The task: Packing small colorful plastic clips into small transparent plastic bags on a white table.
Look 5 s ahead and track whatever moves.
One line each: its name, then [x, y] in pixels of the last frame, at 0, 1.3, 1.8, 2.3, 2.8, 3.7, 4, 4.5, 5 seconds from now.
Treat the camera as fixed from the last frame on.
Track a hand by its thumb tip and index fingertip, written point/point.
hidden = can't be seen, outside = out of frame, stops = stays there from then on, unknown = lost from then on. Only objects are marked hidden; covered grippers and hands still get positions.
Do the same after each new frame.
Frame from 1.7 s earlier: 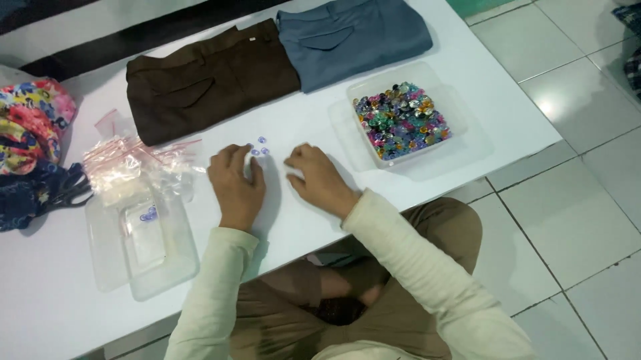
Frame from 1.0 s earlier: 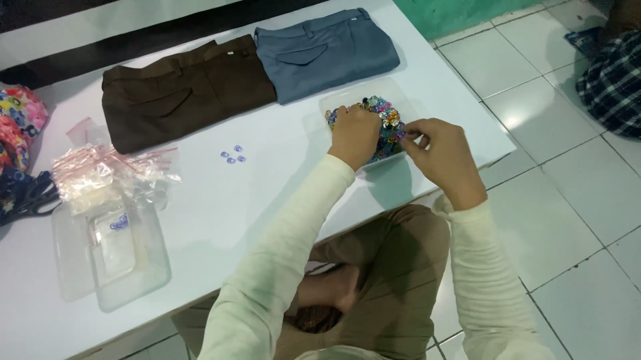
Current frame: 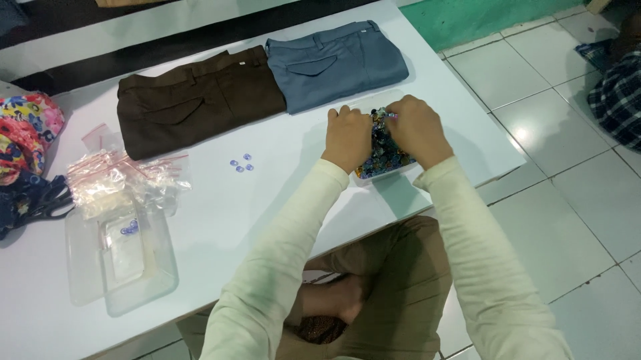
purple plastic clip: hidden hidden hidden hidden hidden [285, 170] [238, 192] [239, 184] [235, 183]
purple plastic clip: hidden hidden hidden hidden hidden [301, 169] [266, 181] [252, 178] [247, 178]
left hand: [361, 134]/[363, 135] [368, 124]/[370, 117] [381, 143]/[381, 124] [366, 128]/[366, 138] [358, 131]/[372, 114] [282, 173]/[284, 164] [238, 198]/[238, 189] [238, 187]/[238, 181] [236, 185]/[236, 179]
right hand: [393, 120]/[388, 113] [392, 124]/[386, 120] [398, 133]/[401, 132] [403, 151]/[398, 140] [386, 136]/[376, 125] [298, 173]/[290, 167] [260, 187]/[259, 181] [249, 182]/[249, 176] [252, 182]/[252, 179]

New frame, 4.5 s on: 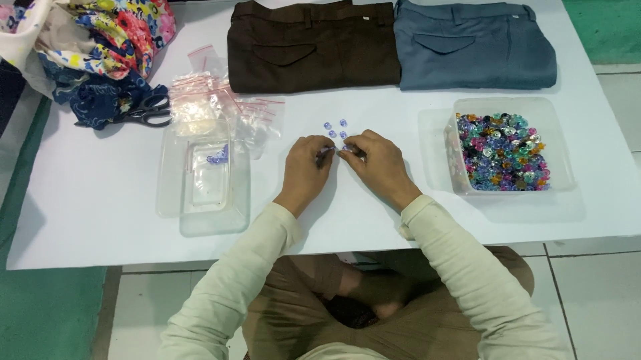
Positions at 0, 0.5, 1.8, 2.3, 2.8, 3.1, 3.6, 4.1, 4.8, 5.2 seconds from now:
left hand: [328, 153]/[331, 146] [328, 150]/[329, 143] [449, 132]/[450, 131] [467, 152]/[469, 158] [473, 159]/[478, 156] [469, 151]/[473, 155] [485, 148]/[489, 151] [490, 139]/[490, 150] [489, 146]/[498, 135] [352, 168]/[354, 160]
right hand: [345, 152]/[346, 145] [349, 153]/[348, 149] [475, 145]/[470, 134] [500, 126]/[495, 122] [501, 173]/[494, 174] [512, 168]/[499, 153] [527, 156]/[521, 138] [537, 152]/[532, 138] [528, 136]/[528, 140] [403, 162]/[415, 154]

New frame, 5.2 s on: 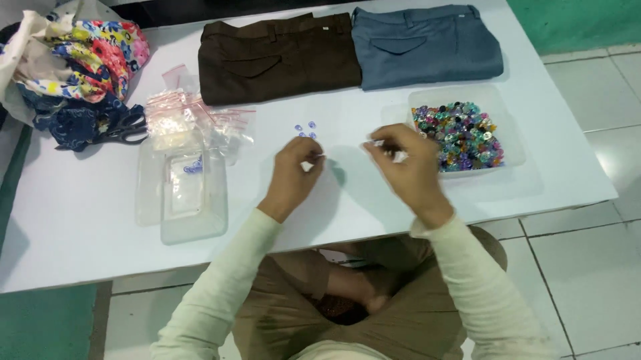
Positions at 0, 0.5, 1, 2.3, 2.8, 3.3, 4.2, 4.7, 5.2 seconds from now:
small clear zip bag: hidden [233, 123] [233, 123] [233, 123] [240, 119] [287, 107] [271, 104] [267, 107] [283, 104]
purple plastic clip: [322, 156] [304, 156] stops
purple plastic clip: [375, 143] [312, 153] stops
left hand: [321, 159]/[321, 152] [303, 162]/[305, 157] [299, 160]/[301, 156] [292, 145]/[294, 137] [252, 136]/[252, 136] [283, 126]/[287, 122] [278, 121]/[279, 120] [287, 124]/[285, 129] [276, 125]/[273, 127]
right hand: [362, 146]/[371, 137] [310, 157]/[312, 149] [313, 156]/[310, 150] [317, 132]/[313, 131] [310, 107]/[309, 109] [302, 111]/[302, 118] [283, 127]/[278, 120] [290, 130]/[285, 129] [293, 126]/[292, 131]

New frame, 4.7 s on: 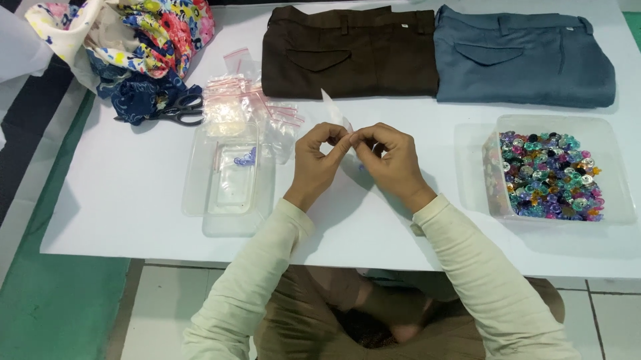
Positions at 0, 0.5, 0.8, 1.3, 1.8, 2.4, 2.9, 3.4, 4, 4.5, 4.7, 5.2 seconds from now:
small clear zip bag: [337, 113] [356, 113] [348, 127] [350, 140] [346, 147] [338, 139] [337, 134] [334, 130] [326, 128] [335, 130] [338, 132] [339, 137]
purple plastic clip: [373, 134] [373, 134] [373, 134] [373, 134] [373, 134] [373, 134] [368, 127] [360, 107] hidden hidden hidden hidden
purple plastic clip: [363, 143] [363, 143] [363, 143] [363, 143] [363, 143] [363, 143] [363, 143] [363, 143] [363, 143] [365, 143] [365, 133] [345, 121]
left hand: [355, 135]/[351, 140] [342, 134]/[340, 136] [346, 136]/[350, 127] [347, 148]/[357, 124] [361, 155]/[357, 127] [354, 149]/[344, 120] [351, 145]/[338, 116] [352, 142]/[335, 116] [349, 133]/[326, 112] [356, 140]/[337, 114] [356, 142]/[340, 112] [359, 143]/[346, 114]
right hand: [356, 142]/[351, 140] [361, 139]/[359, 143] [344, 151]/[355, 135] [355, 138]/[353, 138] [357, 135]/[358, 136] [386, 129]/[382, 115] [359, 133]/[363, 122] [362, 114]/[360, 105] [364, 119]/[361, 107] [368, 149]/[359, 141] [368, 139]/[362, 130] [352, 122]/[348, 117]

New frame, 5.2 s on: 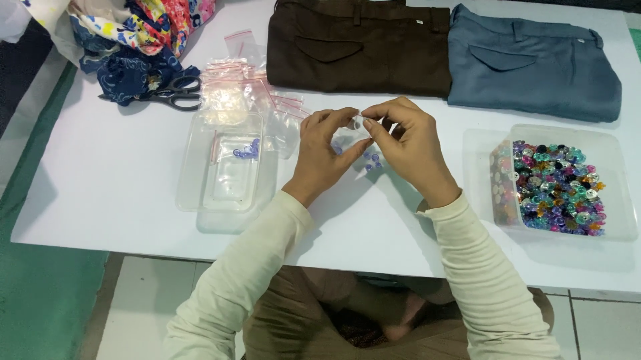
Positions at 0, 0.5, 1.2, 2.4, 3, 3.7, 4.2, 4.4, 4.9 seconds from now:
small clear zip bag: [350, 135] [344, 124] [350, 129] [354, 141] [349, 147] [356, 138] [363, 142] [365, 143] [358, 142]
purple plastic clip: [368, 156] [367, 152] [385, 124] hidden hidden hidden hidden hidden hidden
purple plastic clip: [375, 157] [375, 157] [375, 157] [369, 122] [354, 141] [375, 228] [381, 203] [383, 194] [400, 158]
left hand: [369, 142]/[358, 111] [365, 131]/[348, 104] [363, 135]/[351, 107] [372, 146]/[364, 117] [364, 145]/[361, 127] [379, 137]/[361, 129] [387, 154]/[368, 130] [381, 162]/[373, 133] [382, 160]/[370, 129]
right hand: [366, 120]/[363, 115] [376, 155]/[371, 142] [387, 130]/[384, 121] [374, 123]/[373, 121] [359, 137]/[355, 134] [385, 190]/[386, 187] [381, 199]/[382, 190] [389, 213]/[385, 194] [400, 162]/[397, 155]

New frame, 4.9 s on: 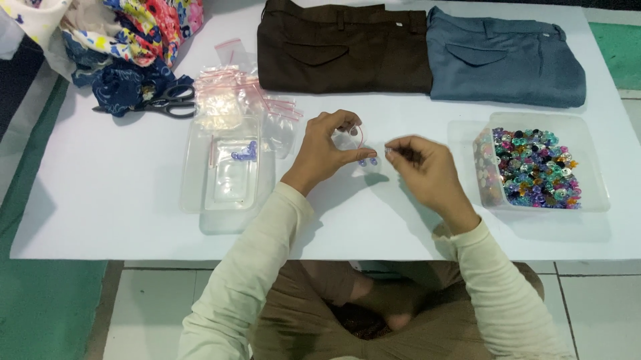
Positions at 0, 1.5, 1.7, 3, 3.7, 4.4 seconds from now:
small clear zip bag: [349, 138] [346, 129] [347, 129] [341, 143] [347, 137] [362, 149]
purple plastic clip: [374, 161] [376, 120] [365, 104] hidden hidden hidden
left hand: [372, 153]/[359, 126] [373, 139]/[353, 116] [373, 139]/[355, 116] [327, 124]/[328, 112] [335, 138]/[332, 115] [345, 143]/[343, 114]
right hand: [389, 154]/[386, 148] [378, 122]/[374, 116] [369, 111]/[366, 104] [352, 166]/[349, 139] [353, 156]/[352, 128] [345, 135]/[347, 137]

